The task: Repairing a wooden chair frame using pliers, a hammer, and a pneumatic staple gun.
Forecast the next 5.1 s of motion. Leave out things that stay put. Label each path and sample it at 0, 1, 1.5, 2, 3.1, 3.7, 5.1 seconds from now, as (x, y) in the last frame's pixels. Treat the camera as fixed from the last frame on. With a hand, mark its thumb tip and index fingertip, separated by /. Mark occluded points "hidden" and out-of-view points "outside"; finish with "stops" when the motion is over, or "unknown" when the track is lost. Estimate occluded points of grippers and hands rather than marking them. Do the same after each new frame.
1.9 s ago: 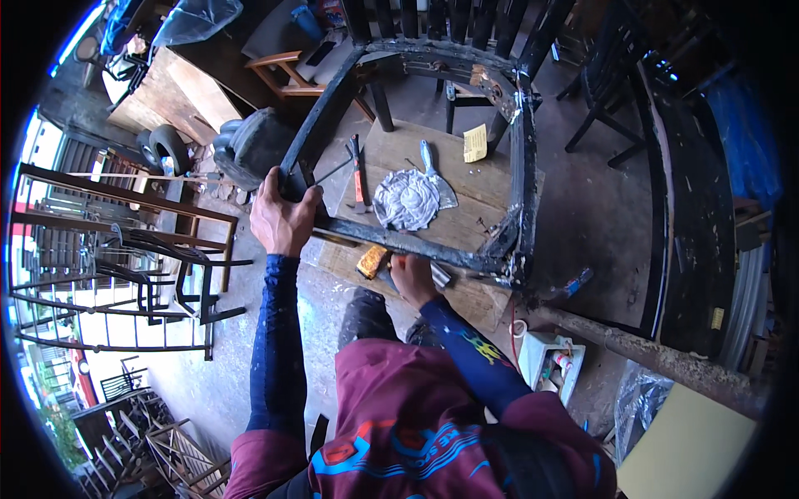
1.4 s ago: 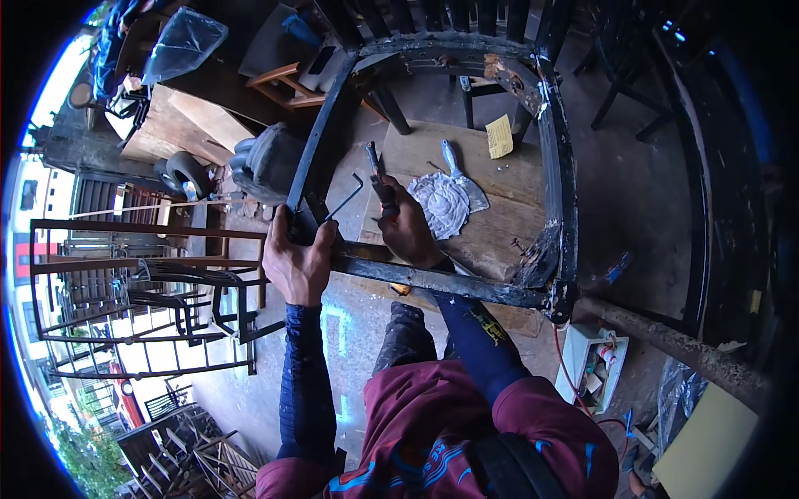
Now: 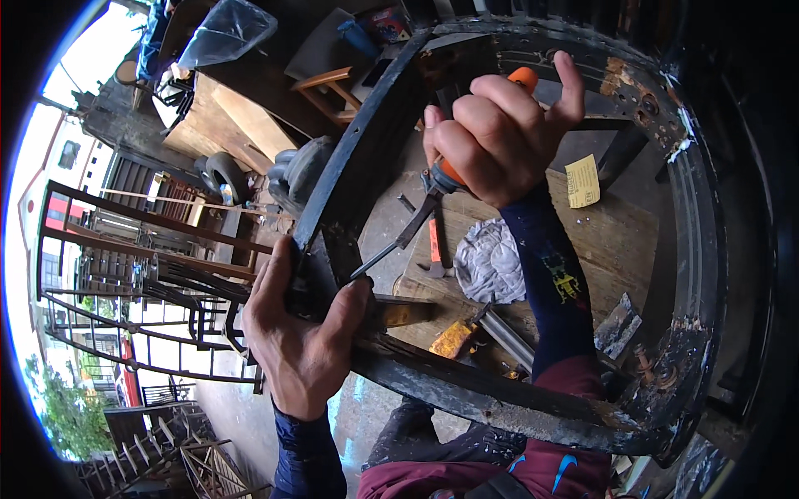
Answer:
black wooden chair frame: (512, 225) (531, 210) (527, 218) (531, 219) (523, 225) (518, 228) (528, 236)
orange-handled pliers: (446, 178) (503, 235) (517, 259) (538, 298) stops
L-shaped metal hex key: (378, 257) (409, 241) (390, 256) (385, 248) (407, 248) (406, 270) (544, 281)
left hand: (358, 285)/(289, 241) (374, 267)/(300, 234) (294, 224)/(329, 224) (339, 266)/(297, 224) (348, 298)/(296, 247) (343, 299)/(285, 249) (346, 294)/(284, 235)
right hand: (440, 110)/(437, 125) (502, 248)/(515, 235) (412, 215)/(401, 239) (414, 207)/(390, 227) (423, 223)/(412, 219) (432, 265)/(407, 236) (552, 279)/(554, 290)

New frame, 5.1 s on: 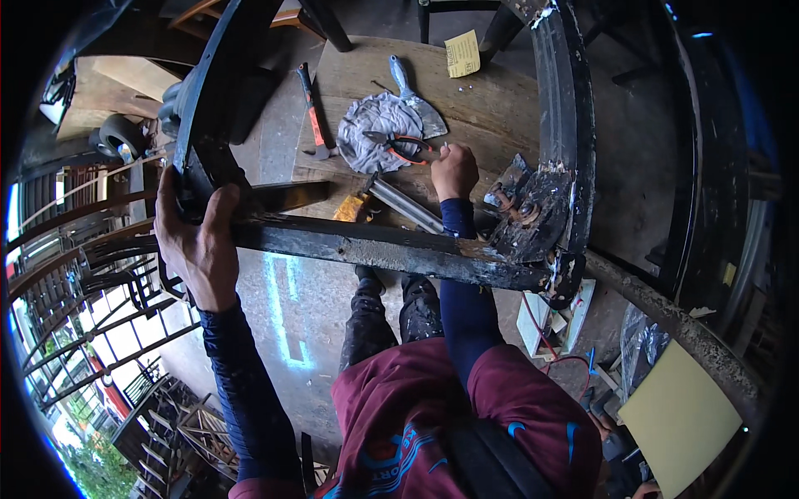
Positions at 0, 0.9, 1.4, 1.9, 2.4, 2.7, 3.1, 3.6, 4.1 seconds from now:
claw hammer with orange and black handle: (313, 119) (313, 118) (343, 113) (311, 136) (312, 176) (309, 171) (355, 130) (294, 159) (310, 168)
right hand: (439, 145)/(443, 155) (318, 124)/(314, 114) (318, 110)/(322, 102) (313, 156)/(309, 125) (314, 188)/(305, 151) (314, 186)/(306, 151) (348, 153)/(348, 125) (308, 167)/(293, 128) (321, 179)/(308, 149)

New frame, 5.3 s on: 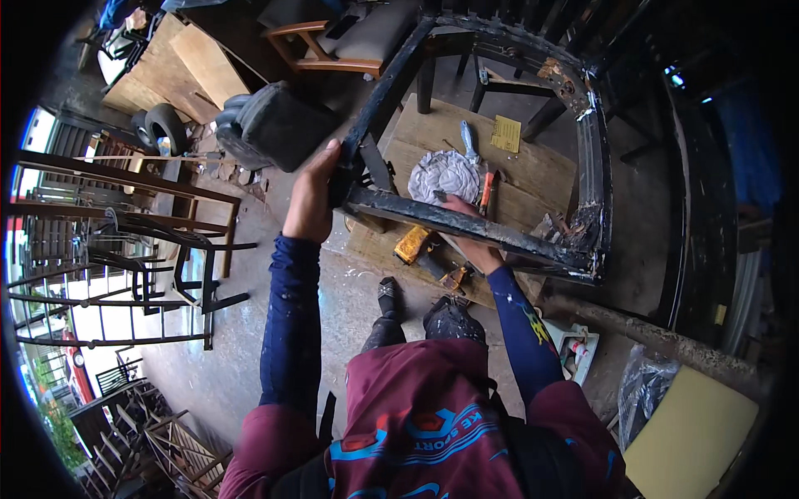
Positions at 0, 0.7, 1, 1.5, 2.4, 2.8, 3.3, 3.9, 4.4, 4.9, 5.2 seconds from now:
black wooden chair frame: (481, 137) (506, 135) (510, 126) (526, 129) (510, 135) (508, 128) (494, 133) (489, 139) stops
crumpled white rag: (444, 177) (444, 177) (444, 177) (444, 177) (444, 177) (444, 177) (444, 177) (483, 159) (438, 213) (521, 202) (521, 202)
left hand: (329, 140)/(353, 145) (363, 142)/(385, 152) (362, 138)/(399, 154) (387, 151)/(412, 171) (396, 183)/(367, 140) (389, 177)/(366, 142) (377, 180)/(357, 144) (342, 247)/(345, 235) (429, 262)/(434, 242) (387, 209)/(311, 150) (330, 180)/(334, 135)
right hand: (448, 224)/(453, 196) (471, 209)/(432, 208) (478, 210)/(437, 208) (494, 214)/(450, 209) (472, 214)/(434, 207) (475, 214)/(437, 208) (459, 200)/(467, 194) (500, 172)/(495, 161) (451, 220)/(454, 214) (448, 231)/(457, 220) (429, 247)/(445, 202)

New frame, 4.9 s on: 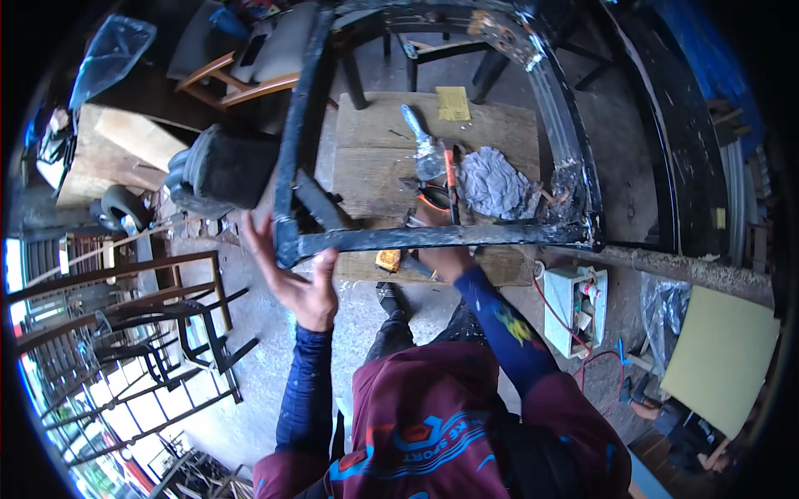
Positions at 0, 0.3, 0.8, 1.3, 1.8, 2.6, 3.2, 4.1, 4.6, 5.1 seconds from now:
black wooden chair frame: (437, 125) (437, 125) (442, 109) (442, 98) (449, 110) (418, 110) (430, 107) (436, 108) (450, 99) (450, 98)
left hand: (343, 249)/(247, 212) (274, 245)/(264, 187) (240, 217)/(291, 173) (348, 209)/(298, 193) (331, 202)/(295, 193) (269, 207)/(270, 199) (265, 227)/(279, 189) (280, 219)/(287, 185) (296, 210)/(299, 181) (341, 199)/(301, 187)
right hand: (420, 229)/(425, 215) (400, 277)/(400, 226) (399, 242)/(423, 216) (405, 238)/(416, 208) (419, 302)/(415, 270) (555, 245)/(567, 175) (592, 178)/(570, 162) (366, 257)/(367, 233) (336, 204)/(345, 189) (407, 219)/(360, 220)

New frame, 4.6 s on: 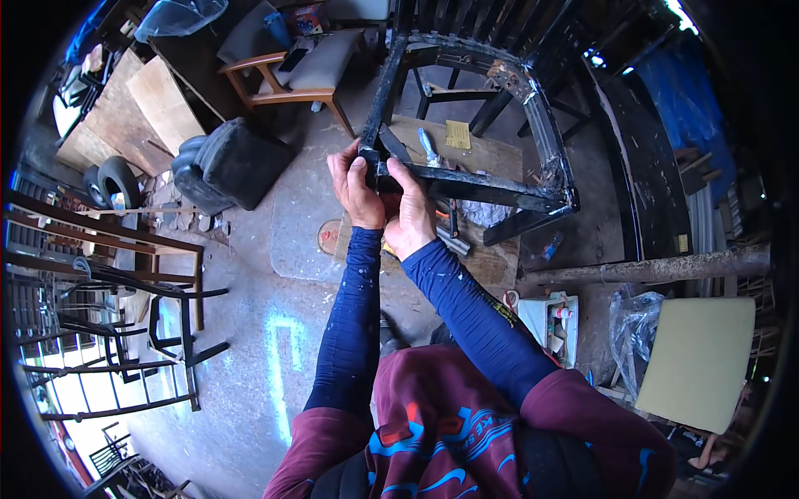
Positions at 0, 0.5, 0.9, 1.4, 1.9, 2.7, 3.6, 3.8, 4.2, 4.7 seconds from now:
black wooden chair frame: (468, 119) (469, 117) (464, 119) (465, 122) (451, 122) (456, 126) (452, 119) (457, 123) (460, 123) (465, 122)
left hand: (356, 159)/(360, 142) (394, 158)/(359, 147) (385, 159)/(358, 148) (385, 158)/(362, 149) (382, 160)/(347, 154) (373, 160)/(344, 155) (407, 195)/(348, 146) (407, 200)/(361, 141) (413, 202)/(368, 136) (417, 194)/(374, 139)
right hand: (389, 161)/(390, 159) (444, 176)/(401, 180) (415, 213)/(397, 191) (417, 214)/(399, 190) (416, 222)/(388, 193) (471, 270)/(460, 256) (441, 186)/(439, 171) (448, 185)/(442, 166) (448, 186)/(445, 168) (456, 185)/(450, 168)

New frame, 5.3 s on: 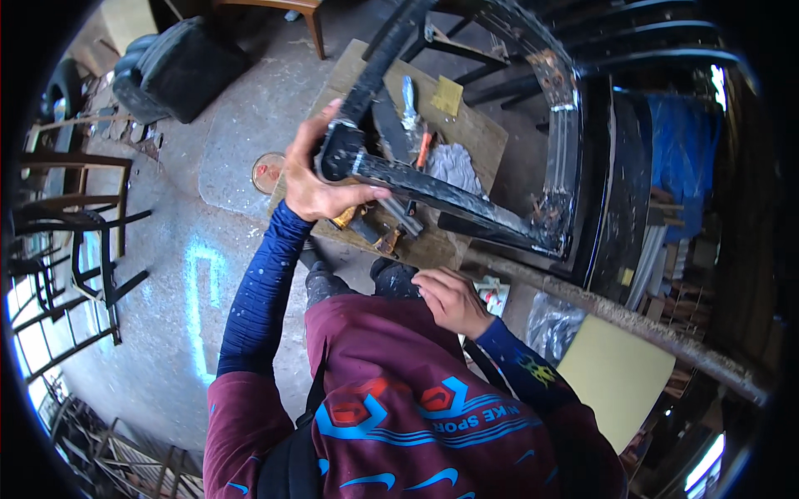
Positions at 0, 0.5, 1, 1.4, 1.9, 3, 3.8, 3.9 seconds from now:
black wooden chair frame: (462, 112) (436, 127) (425, 135) (422, 95) (493, 99) stops
yellow pneumatic staple gun: (371, 222) (371, 222) (371, 222) (369, 221) (435, 333) (520, 430) (583, 490) (582, 498)
red air hose: (556, 370) (556, 370) (556, 370) (556, 370) (556, 370) (588, 434) outside outside
left hand: (383, 194)/(337, 106) (339, 216)/(316, 171) (232, 198)/(258, 181) (256, 143)/(222, 106) (403, 293)/(402, 287) (580, 370)/(579, 365) outside/(488, 485) (477, 479)/(508, 454)
right hand: (426, 290)/(419, 279) (354, 246)/(365, 218) (354, 250)/(355, 219) (347, 221)/(356, 198) (415, 331)/(426, 316) (506, 427)/(519, 412) outside/(622, 492) outside

